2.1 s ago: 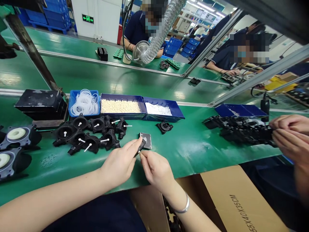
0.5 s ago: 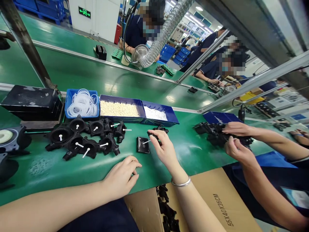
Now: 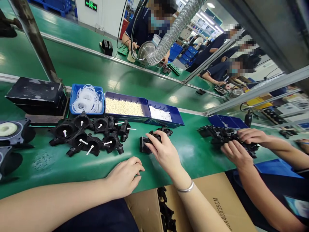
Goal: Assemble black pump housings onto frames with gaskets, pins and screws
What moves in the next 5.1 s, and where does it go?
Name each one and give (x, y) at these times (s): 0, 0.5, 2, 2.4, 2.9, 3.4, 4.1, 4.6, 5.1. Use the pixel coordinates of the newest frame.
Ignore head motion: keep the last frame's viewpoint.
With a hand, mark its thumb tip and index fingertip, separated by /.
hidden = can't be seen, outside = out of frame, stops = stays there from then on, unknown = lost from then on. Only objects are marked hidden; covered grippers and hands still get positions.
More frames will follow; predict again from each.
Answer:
black pump housing: (154, 141) (147, 141) (143, 126) (156, 127) stops
white pin: hidden hidden hidden hidden hidden (147, 126) (151, 143) (149, 159) (145, 161)
left hand: (138, 176)/(144, 173) (138, 177)/(144, 175) (136, 176)/(142, 176) (147, 178)/(158, 173) (126, 108)/(122, 106) (155, 158)/(155, 162) (149, 161)/(141, 164) (145, 154)/(139, 160) (147, 157)/(141, 160)
right hand: (148, 143)/(146, 134) (150, 142)/(149, 131) (139, 121)/(138, 122) (159, 109)/(155, 112) (155, 107)/(156, 107) (150, 125)/(149, 128) (156, 141)/(152, 139) (152, 161)/(147, 160) (149, 165)/(145, 170)

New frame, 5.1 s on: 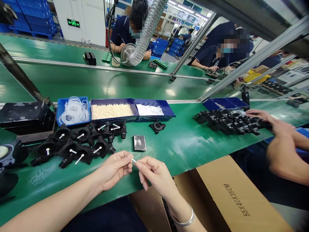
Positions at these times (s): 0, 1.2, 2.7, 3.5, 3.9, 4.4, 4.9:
black pump housing: (157, 126) (155, 127) (132, 160) (130, 156) (132, 156) (135, 158) (138, 160)
white pin: (134, 160) (158, 122) (136, 163) (131, 161) (133, 159) (135, 156) (137, 162)
left hand: (134, 156)/(131, 160) (142, 171)/(140, 154) (135, 168)/(136, 152) (124, 164)/(132, 149) (126, 164)/(134, 149) (138, 163)/(138, 146) (138, 166)/(135, 148)
right hand: (137, 163)/(136, 169) (160, 122)/(157, 124) (140, 166)/(141, 176) (137, 168)/(131, 166) (137, 168)/(131, 165) (153, 156)/(143, 147) (149, 153)/(138, 146)

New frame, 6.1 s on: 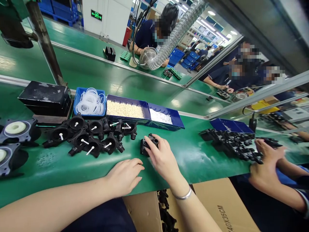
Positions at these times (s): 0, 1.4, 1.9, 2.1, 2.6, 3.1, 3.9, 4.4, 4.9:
black pump housing: (152, 142) (147, 141) (153, 159) (108, 182) (112, 167) (135, 163) (87, 160) (73, 181) (78, 177)
white pin: hidden (146, 141) (145, 162) (97, 197) (103, 175) (124, 169) (77, 174) hidden hidden
black frame with white rotor: (5, 158) (5, 158) (5, 158) (5, 158) (11, 170) (73, 168) (84, 177) (80, 180) (78, 181)
left hand: (140, 178)/(144, 170) (109, 153)/(103, 132) (70, 186)/(63, 160) (2, 193)/outside (3, 189)/(1, 162) (72, 178)/(76, 154) (81, 195)/(71, 154) (83, 197)/(71, 154) (82, 199)/(75, 151)
right hand: (152, 148)/(150, 135) (156, 133)/(146, 132) (157, 152)/(149, 149) (113, 174)/(109, 171) (114, 164)/(113, 158) (141, 160)/(135, 155) (89, 150)/(88, 148) (71, 183)/(70, 175) (76, 178)/(75, 172)

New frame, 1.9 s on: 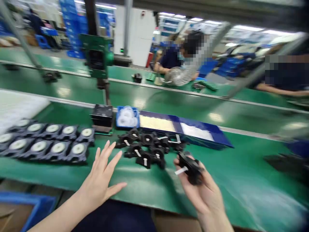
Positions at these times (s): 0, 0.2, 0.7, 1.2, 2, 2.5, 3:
black pump housing: (191, 169) (147, 180) (149, 168) (172, 166) (133, 155) (123, 169) (124, 170)
white pin: (181, 171) (138, 190) (141, 174) (162, 170) (126, 165) hidden hidden
black frame with white rotor: (78, 151) (78, 151) (80, 158) (116, 165) (124, 174) (121, 176) (120, 176)
left hand: (119, 175)/(119, 152) (83, 169)/(71, 144) (81, 167)/(82, 150) (118, 171)/(121, 153) (125, 187)/(119, 151) (126, 188)/(119, 151) (126, 189)/(121, 150)
right hand: (195, 161)/(185, 158) (152, 173)/(147, 171) (152, 165)/(149, 161) (179, 163)/(171, 160) (135, 147)/(133, 147) (122, 171)/(121, 165) (122, 170)/(121, 166)

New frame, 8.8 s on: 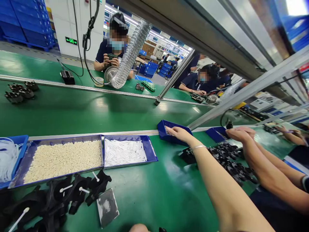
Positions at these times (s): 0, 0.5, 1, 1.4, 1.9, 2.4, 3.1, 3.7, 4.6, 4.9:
blue tray of screws: (174, 133) (169, 135) (147, 134) (101, 167) (106, 160) stops
right hand: (168, 131)/(172, 133) (167, 141)/(166, 139) (145, 150)/(148, 150) (85, 182)/(87, 181) (106, 155)/(111, 156) (115, 150)/(113, 150) outside outside outside (130, 181)/(125, 173)

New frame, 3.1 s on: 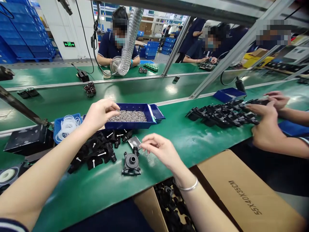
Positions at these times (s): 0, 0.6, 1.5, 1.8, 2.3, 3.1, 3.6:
left hand: (119, 113)/(118, 113) (130, 166)/(128, 167) (126, 176)/(129, 172) (122, 120)/(123, 118) (120, 120)/(120, 119) (125, 151)/(124, 153) (127, 150)/(127, 151)
right hand: (142, 144)/(142, 141) (141, 152)/(141, 153) (142, 159)/(138, 154) (145, 116)/(141, 115) (133, 110)/(131, 111) (142, 166)/(142, 167) (144, 171)/(138, 168)

